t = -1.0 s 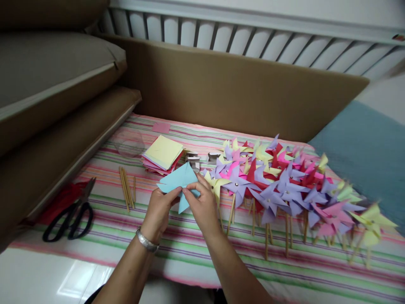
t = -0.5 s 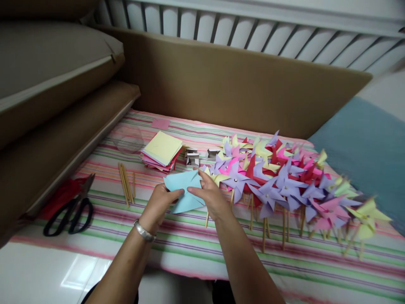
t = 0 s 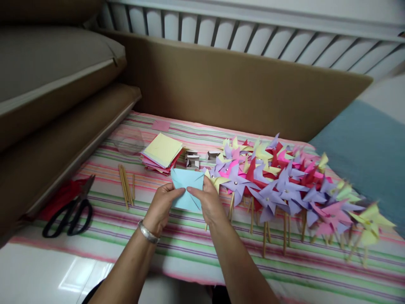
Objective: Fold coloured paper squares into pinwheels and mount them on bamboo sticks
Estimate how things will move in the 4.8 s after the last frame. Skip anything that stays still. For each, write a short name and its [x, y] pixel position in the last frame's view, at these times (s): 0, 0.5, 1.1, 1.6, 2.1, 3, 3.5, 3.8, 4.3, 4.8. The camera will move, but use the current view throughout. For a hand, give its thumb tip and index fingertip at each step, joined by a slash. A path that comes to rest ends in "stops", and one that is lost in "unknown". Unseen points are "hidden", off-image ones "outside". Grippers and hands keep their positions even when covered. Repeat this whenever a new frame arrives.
light blue paper square: [187, 188] [159, 179] [171, 181] [176, 182] [178, 182] [181, 186] [190, 204] [192, 193] [187, 188] [164, 181]
left hand: [188, 188]/[187, 187] [160, 178]/[160, 178] [172, 185]/[170, 185] [178, 187]/[177, 187] [180, 190]/[180, 190] [178, 191]/[178, 191] [188, 207]/[185, 207] [186, 192]/[183, 179] [188, 187]/[189, 185] [164, 179]/[163, 178]
right hand: [189, 186]/[193, 172] [181, 195]/[170, 191] [179, 193]/[177, 194] [182, 191]/[180, 192] [182, 189]/[181, 191] [192, 184]/[192, 177] [191, 204]/[184, 183] [194, 192]/[193, 179] [188, 185]/[192, 176] [183, 195]/[174, 185]

